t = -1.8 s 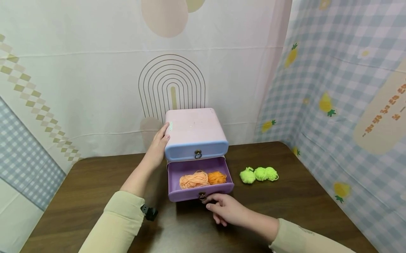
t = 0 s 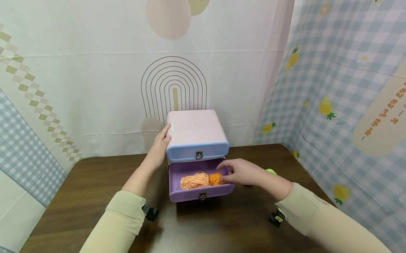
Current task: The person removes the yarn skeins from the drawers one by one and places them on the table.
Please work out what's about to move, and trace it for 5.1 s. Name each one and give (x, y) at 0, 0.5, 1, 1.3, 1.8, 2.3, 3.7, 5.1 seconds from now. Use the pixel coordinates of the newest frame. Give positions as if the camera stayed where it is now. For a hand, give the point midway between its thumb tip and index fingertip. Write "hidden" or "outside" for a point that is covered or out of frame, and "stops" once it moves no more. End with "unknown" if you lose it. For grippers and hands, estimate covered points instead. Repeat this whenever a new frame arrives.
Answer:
orange yarn ball: (216, 180) (216, 180) (216, 180) (217, 180) (217, 179) (219, 173) (255, 191) (253, 190)
right hand: (219, 176) (218, 178) (219, 180) (219, 181) (220, 179) (220, 172) (255, 190) (259, 188)

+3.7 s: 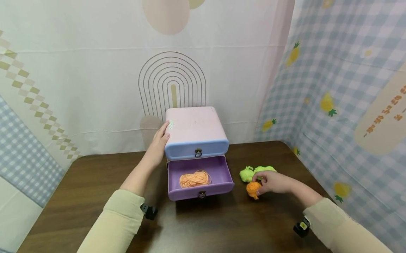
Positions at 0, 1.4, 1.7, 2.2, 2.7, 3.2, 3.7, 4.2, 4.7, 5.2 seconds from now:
right hand: (255, 188) (258, 186) (261, 183) (256, 175) (238, 169) (214, 171) (201, 176) (200, 179) (201, 182) (204, 178)

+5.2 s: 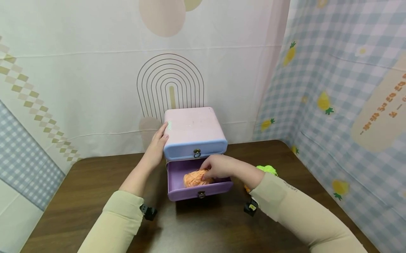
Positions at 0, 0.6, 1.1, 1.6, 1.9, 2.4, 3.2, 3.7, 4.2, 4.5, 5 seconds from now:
peach yarn skein: (198, 179) (202, 167) (217, 159) (244, 160) (258, 168) (272, 178) (271, 184) stops
right hand: (203, 178) (207, 165) (222, 157) (250, 159) (262, 166) (275, 177) (274, 180) (276, 176) (265, 179) (255, 186) (235, 196)

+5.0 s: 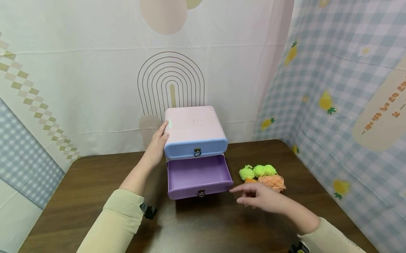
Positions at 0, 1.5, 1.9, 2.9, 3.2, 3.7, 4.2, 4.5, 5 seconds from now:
purple drawer with ring pull: (199, 179) (199, 179) (199, 179) (199, 176) (198, 171) (196, 163) stops
right hand: (235, 196) (204, 201) (201, 200) (200, 192) (199, 181) (196, 171) (198, 174) (201, 177) (203, 178)

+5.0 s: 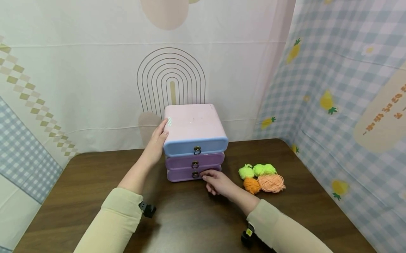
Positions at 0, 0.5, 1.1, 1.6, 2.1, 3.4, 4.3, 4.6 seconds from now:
purple drawer with ring pull: (193, 174) (193, 174) (194, 174) (194, 176) (195, 180) (197, 188) stops
right hand: (203, 176) (200, 180) (197, 178) (197, 180) (200, 188) (203, 206) (209, 203) (213, 190)

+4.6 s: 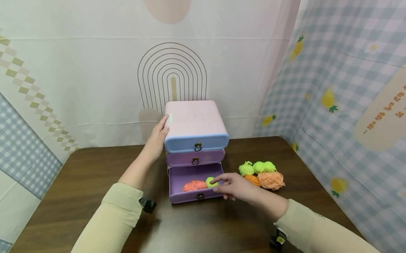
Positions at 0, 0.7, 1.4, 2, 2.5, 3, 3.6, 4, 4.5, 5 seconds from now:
small lime green yarn ball: (212, 183) (212, 183) (213, 182) (213, 182) (213, 178) (219, 173) (246, 182) (258, 196) stops
right hand: (213, 187) (213, 181) (213, 183) (212, 183) (211, 178) (218, 174) (245, 182) (257, 194) (258, 195) (257, 190)

